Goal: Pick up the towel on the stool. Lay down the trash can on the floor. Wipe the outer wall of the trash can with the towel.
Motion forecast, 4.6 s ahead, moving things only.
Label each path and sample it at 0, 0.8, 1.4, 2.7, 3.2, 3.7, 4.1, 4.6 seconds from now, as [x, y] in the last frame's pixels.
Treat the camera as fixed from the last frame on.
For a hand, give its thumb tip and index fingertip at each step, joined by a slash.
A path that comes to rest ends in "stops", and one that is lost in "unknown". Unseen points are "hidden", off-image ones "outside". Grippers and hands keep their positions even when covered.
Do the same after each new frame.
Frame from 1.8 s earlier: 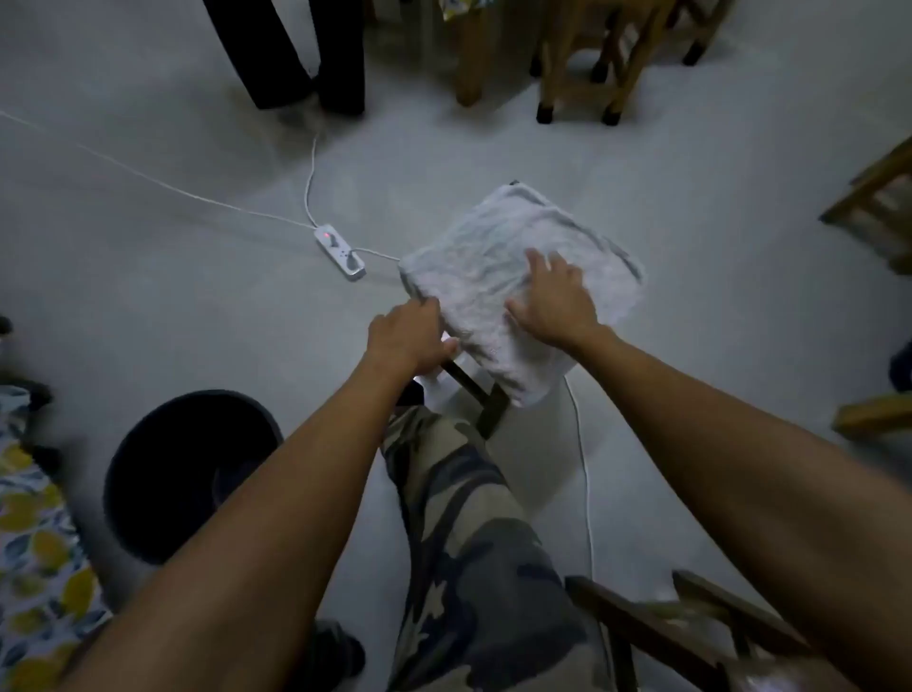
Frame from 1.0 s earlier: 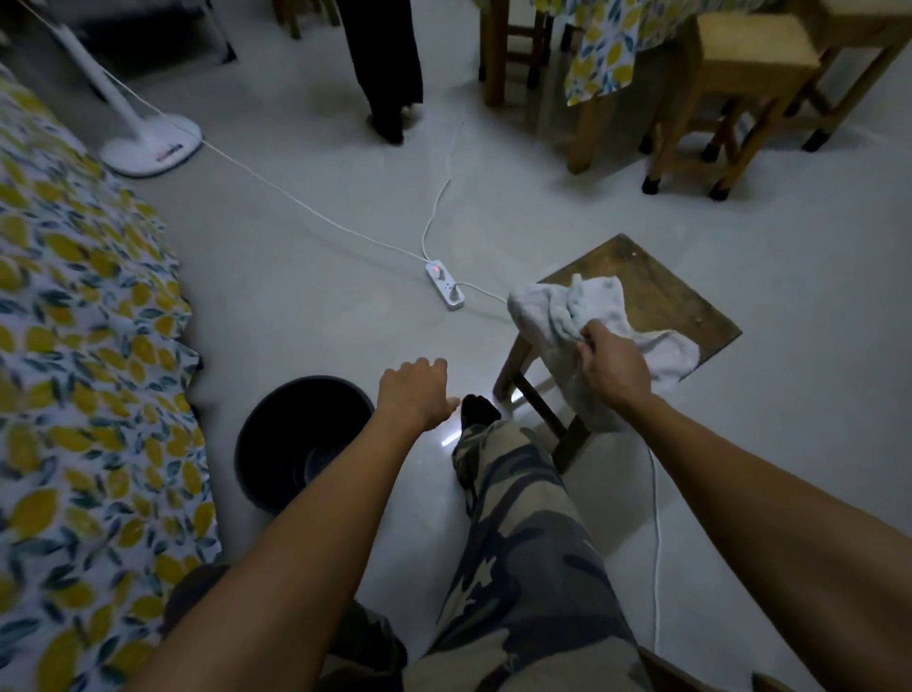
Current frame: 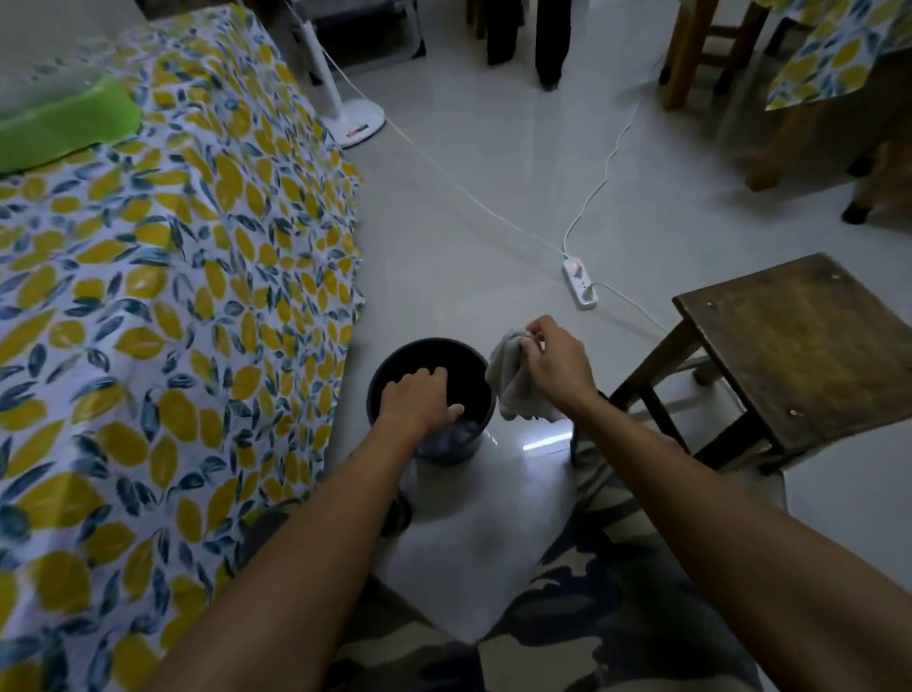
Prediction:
white towel: [516, 377] [524, 356] [529, 350] [482, 378] [473, 406] [489, 401] [503, 398] [490, 392]
black plastic trash can: [432, 401] [431, 398] [435, 385] [457, 409] stops
left hand: [461, 404]/[439, 379] [497, 421]/[484, 406] [445, 379]/[443, 371] [446, 434]/[438, 368] [444, 434]/[440, 367] [446, 433]/[440, 365] [447, 438]/[440, 371] [448, 430]/[441, 368]
right hand: [528, 336]/[528, 339] [541, 340]/[541, 341] [550, 327]/[550, 326] [475, 394]/[476, 392] [449, 406]/[462, 386] [479, 403]/[495, 385] [470, 368]/[480, 373] [457, 373]/[463, 370]

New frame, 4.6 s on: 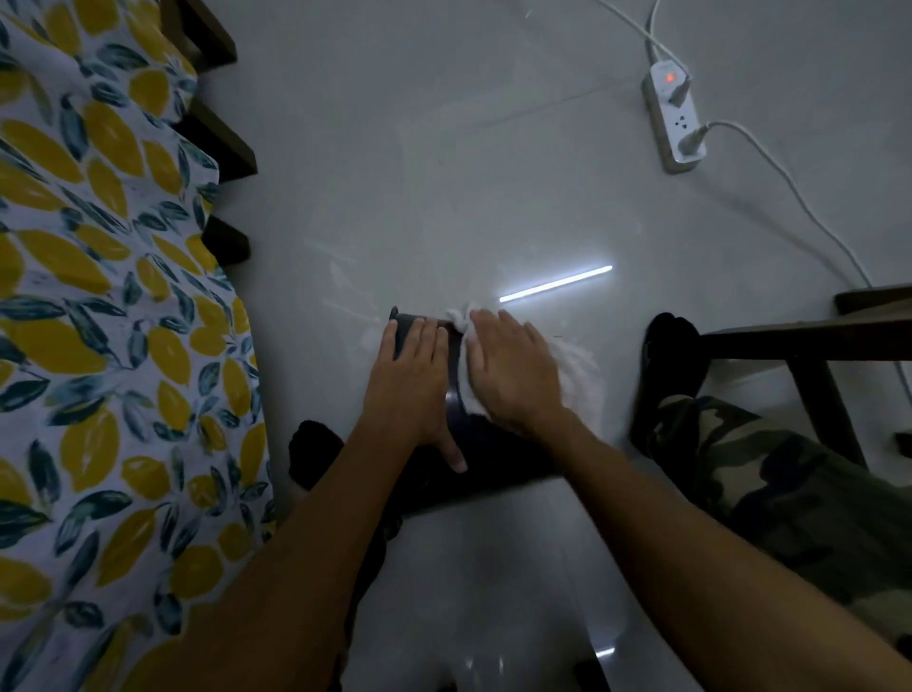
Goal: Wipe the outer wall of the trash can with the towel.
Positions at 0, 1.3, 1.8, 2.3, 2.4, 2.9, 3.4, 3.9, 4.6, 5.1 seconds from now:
white towel: [539, 374] [555, 345] [540, 357] [534, 366] [540, 351] [520, 400] [541, 393] [566, 370] [575, 381] [505, 395]
black plastic trash can: [473, 411] [466, 314] [473, 401] [469, 407] [467, 406] [473, 408] [474, 405] [471, 401] [470, 362] [472, 388]
left hand: [469, 469]/[444, 327] [430, 400]/[421, 303] [484, 444]/[430, 343] [484, 458]/[418, 337] [484, 455]/[415, 332] [490, 458]/[418, 347] [496, 463]/[418, 348] [493, 464]/[421, 336] [469, 430]/[438, 367] [456, 397]/[403, 337]
right hand: [477, 339]/[482, 321] [598, 296]/[580, 314] [554, 351]/[549, 322] [453, 339]/[461, 309] [471, 309]/[476, 298] [441, 434]/[448, 373] [481, 428]/[483, 378] [578, 329]/[580, 339] [608, 356]/[603, 364] [419, 399]/[429, 345]

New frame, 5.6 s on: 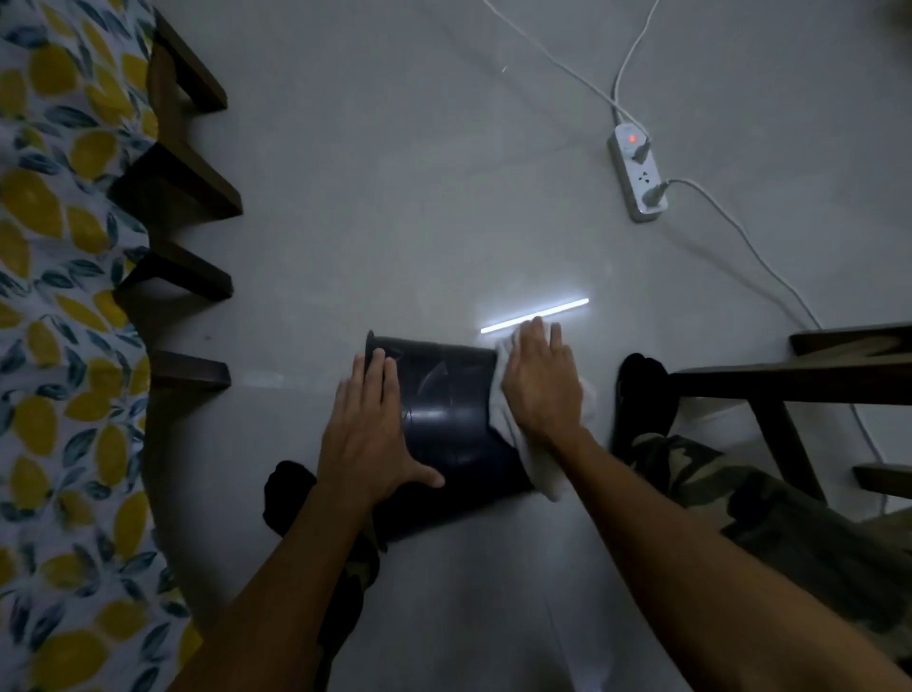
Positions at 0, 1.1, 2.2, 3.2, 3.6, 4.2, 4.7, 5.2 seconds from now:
white towel: [527, 407] [509, 420] [557, 411] [541, 379] [547, 350] [571, 445] [493, 470] [561, 456]
black plastic trash can: [453, 431] [446, 437] [462, 406] [443, 387] [446, 396] [457, 409] [458, 473] [450, 471]
left hand: [453, 481]/[387, 354] [462, 493]/[382, 372] [464, 511]/[411, 447] [476, 455]/[395, 350] [468, 467]/[400, 356] [447, 532]/[409, 453] [465, 510]/[393, 419] [465, 542]/[388, 417]
right hand: [521, 352]/[530, 331] [489, 342]/[496, 325] [577, 405]/[578, 399] [530, 333]/[546, 307] [490, 318]/[490, 306] [600, 389]/[582, 405] [422, 508]/[428, 451] [563, 394]/[556, 398]

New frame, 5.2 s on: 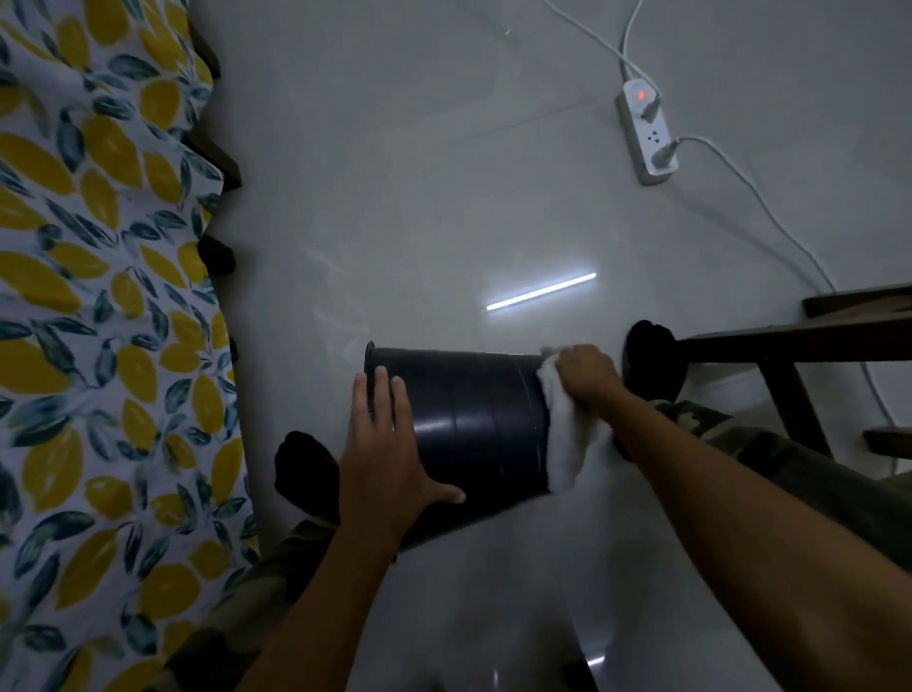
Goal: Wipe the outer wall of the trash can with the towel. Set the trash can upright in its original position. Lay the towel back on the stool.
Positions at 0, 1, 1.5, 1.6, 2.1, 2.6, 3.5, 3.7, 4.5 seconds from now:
white towel: [567, 421] [592, 398] [549, 399] [546, 403] [528, 392] [605, 375] hidden hidden hidden
black plastic trash can: [456, 435] [470, 412] [469, 421] [471, 419] [377, 344] [417, 374] [436, 369] stops
left hand: [472, 502]/[394, 381] [468, 444]/[404, 361] [481, 446]/[399, 369] [477, 445]/[396, 364] [455, 403]/[438, 330] [512, 470]/[510, 428] unknown
right hand: [569, 359]/[563, 364] [630, 370]/[617, 392] [545, 397]/[535, 412] [546, 394]/[536, 412] [571, 356]/[548, 366] [664, 336]/[634, 339] unknown

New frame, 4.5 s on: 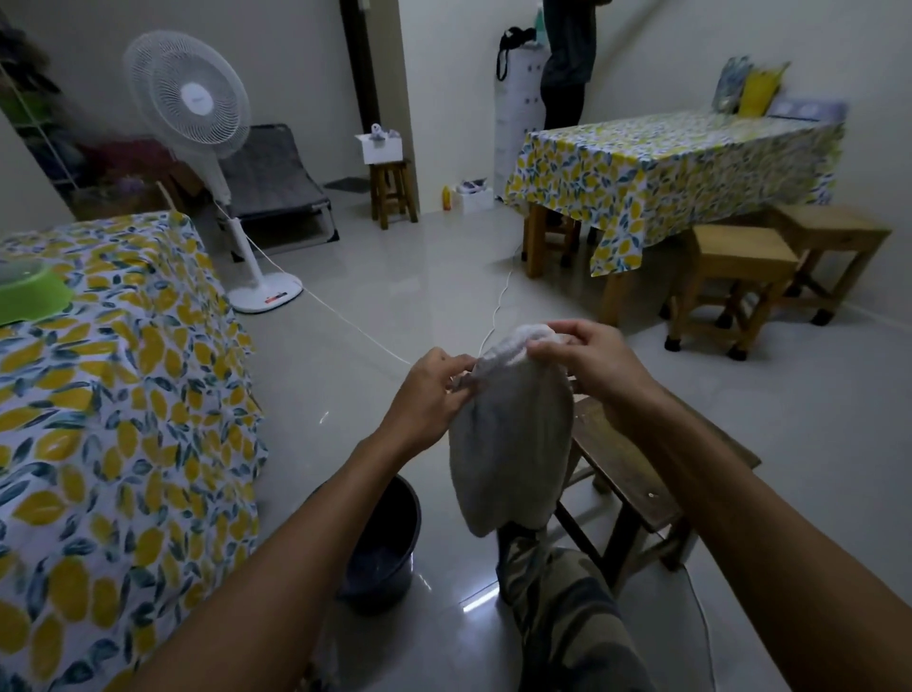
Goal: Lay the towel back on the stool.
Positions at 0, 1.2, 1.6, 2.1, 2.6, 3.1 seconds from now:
white towel: [510, 431] [625, 425] [636, 423] [625, 446] [650, 453] [652, 452]
left hand: [478, 376]/[483, 373] [534, 332]/[537, 328] [546, 336]/[552, 336] [567, 349]/[551, 340] [633, 367]/[623, 355] [652, 410]/[653, 380]
right hand: [531, 343]/[537, 325] [727, 440]/[727, 455] [737, 451]/[738, 466] [741, 449]/[747, 464] [763, 457]/[771, 467] [716, 432]/[753, 418]

